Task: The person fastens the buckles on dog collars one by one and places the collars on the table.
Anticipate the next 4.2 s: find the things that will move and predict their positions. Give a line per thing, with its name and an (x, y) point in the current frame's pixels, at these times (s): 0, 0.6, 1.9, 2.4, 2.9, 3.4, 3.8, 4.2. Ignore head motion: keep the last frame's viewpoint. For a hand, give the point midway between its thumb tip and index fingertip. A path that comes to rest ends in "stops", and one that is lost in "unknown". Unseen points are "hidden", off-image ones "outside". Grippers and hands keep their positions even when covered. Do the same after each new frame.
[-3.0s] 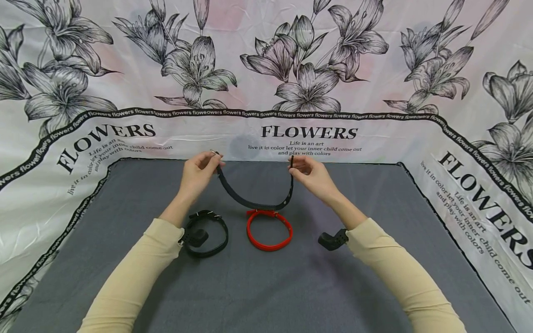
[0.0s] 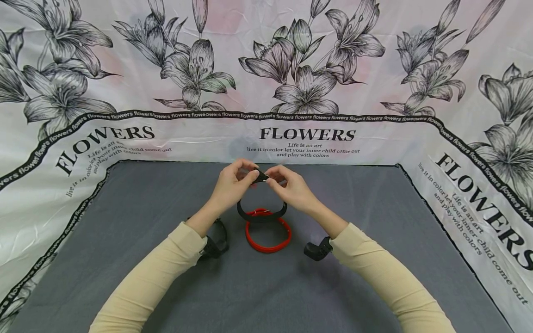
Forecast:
dark navy dog collar: (262, 197) (264, 196) (261, 196) (254, 193) (255, 195) (254, 195) stops

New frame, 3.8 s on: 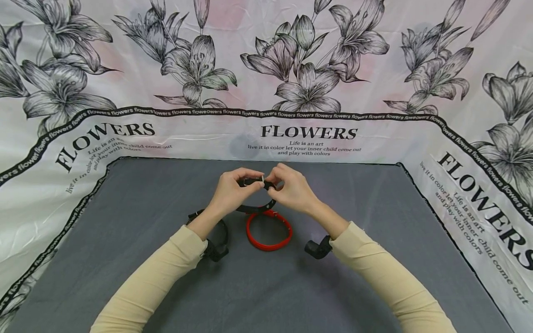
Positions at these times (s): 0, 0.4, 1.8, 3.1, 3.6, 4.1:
left hand: (267, 178) (263, 175) (253, 165) (259, 168) (264, 179) (265, 178)
right hand: (274, 186) (268, 181) stops

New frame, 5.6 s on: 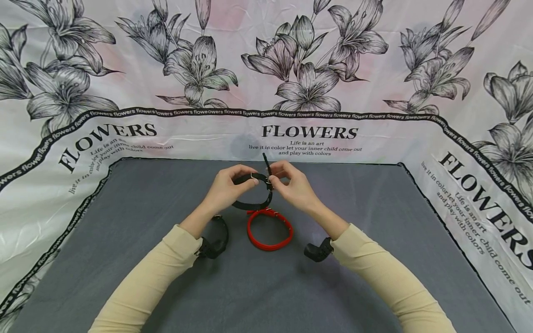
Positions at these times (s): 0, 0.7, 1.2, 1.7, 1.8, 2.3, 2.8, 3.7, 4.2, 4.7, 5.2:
dark navy dog collar: (252, 191) (254, 189) (254, 191) (255, 193) (255, 193) (256, 195) (256, 196) (258, 196) (257, 192) (256, 191) (263, 193)
right hand: (273, 173) (274, 177) (275, 167) (273, 172) (273, 174) (274, 182) (273, 184) (274, 181) (275, 178) (278, 188) (285, 185)

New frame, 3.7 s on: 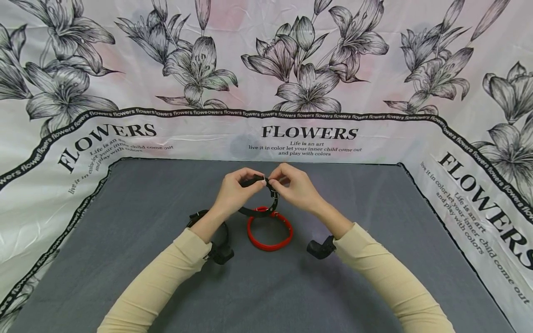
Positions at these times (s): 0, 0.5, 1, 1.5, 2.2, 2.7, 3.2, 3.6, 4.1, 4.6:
dark navy dog collar: (258, 196) (257, 193) (256, 191) (263, 193) (279, 201) (295, 208) (312, 215) (320, 219) (328, 224) (327, 224)
left hand: (269, 179) (265, 174) (260, 169) (261, 175) (267, 193) (284, 200) (299, 206) (307, 209) (313, 213) (312, 213)
right hand: (274, 182) (275, 179) (278, 188) (285, 185) (297, 192) (312, 199) (328, 205) (336, 210) (342, 213) (342, 211)

